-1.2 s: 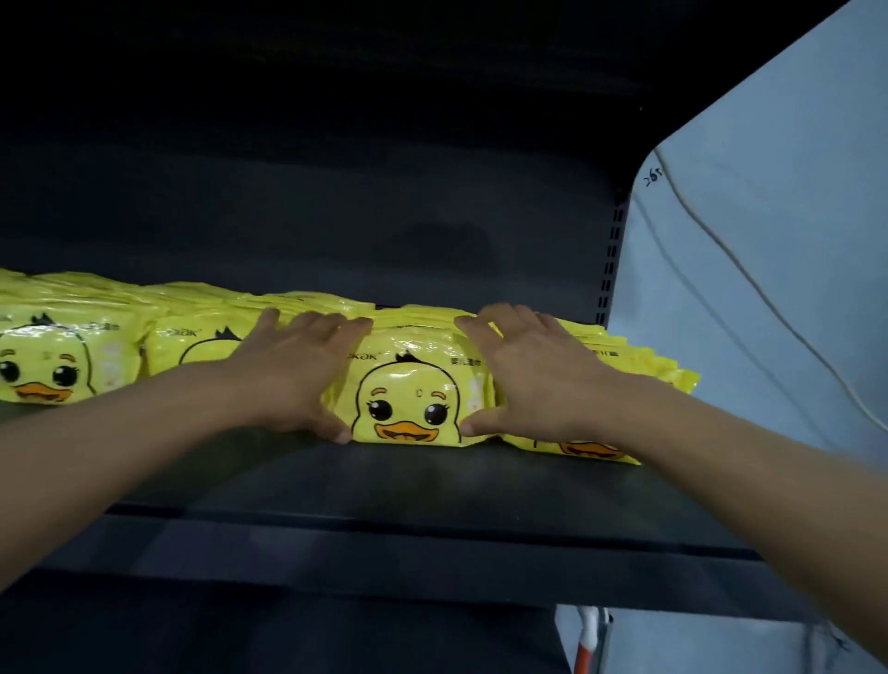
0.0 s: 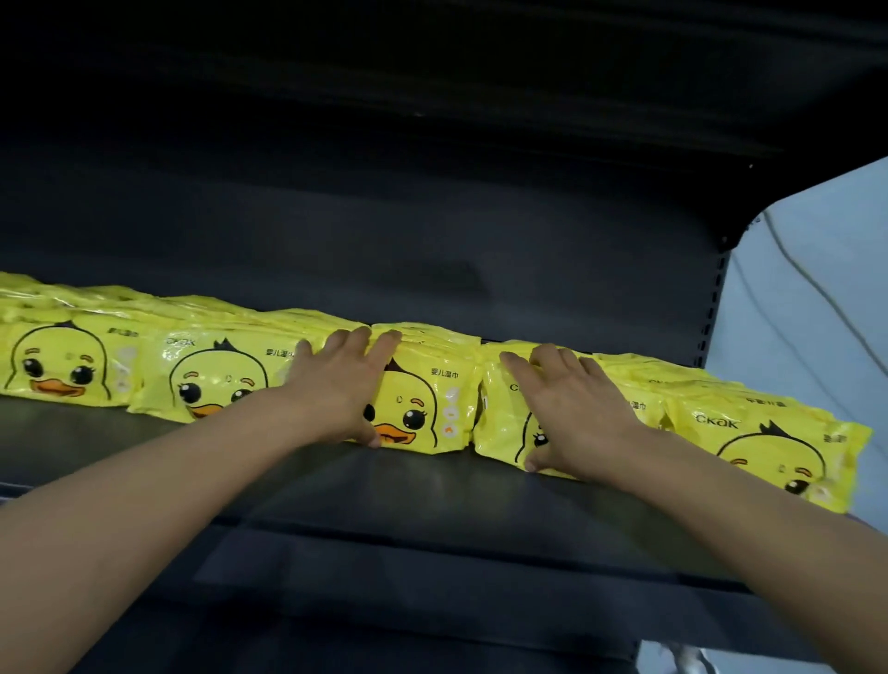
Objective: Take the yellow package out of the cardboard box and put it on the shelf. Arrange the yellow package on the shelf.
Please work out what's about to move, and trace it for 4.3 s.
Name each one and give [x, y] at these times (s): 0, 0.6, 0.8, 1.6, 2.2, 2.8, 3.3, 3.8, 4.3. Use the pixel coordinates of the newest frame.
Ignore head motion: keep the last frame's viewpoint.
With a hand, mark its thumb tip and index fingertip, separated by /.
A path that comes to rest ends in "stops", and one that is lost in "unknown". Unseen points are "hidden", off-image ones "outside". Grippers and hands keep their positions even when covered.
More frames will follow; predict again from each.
yellow duck-print wipes package: [562, 413] [571, 421] [603, 428] [692, 521] [692, 521] hidden hidden hidden hidden
yellow duck-print wipes package: [400, 392] [405, 395] [417, 406] [455, 493] [455, 493] hidden hidden hidden hidden
left hand: [379, 441]/[398, 325] [458, 437]/[453, 320] [479, 458]/[472, 332] outside unknown
right hand: [519, 459]/[500, 347] [561, 450]/[569, 331] [591, 480]/[591, 349] outside unknown

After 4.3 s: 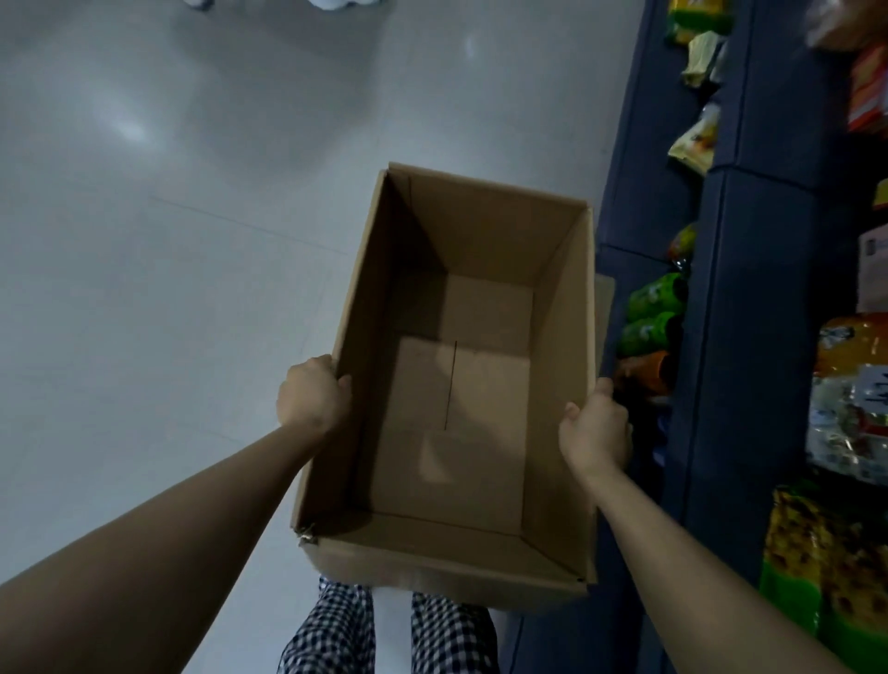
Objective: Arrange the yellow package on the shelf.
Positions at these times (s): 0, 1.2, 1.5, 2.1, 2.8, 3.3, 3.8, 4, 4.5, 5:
open brown cardboard box: [455, 386] outside outside outside outside outside outside outside outside outside
left hand: [341, 370]/[330, 372] outside outside outside outside outside outside outside outside outside
right hand: [579, 404]/[595, 389] outside outside outside outside outside outside outside outside outside

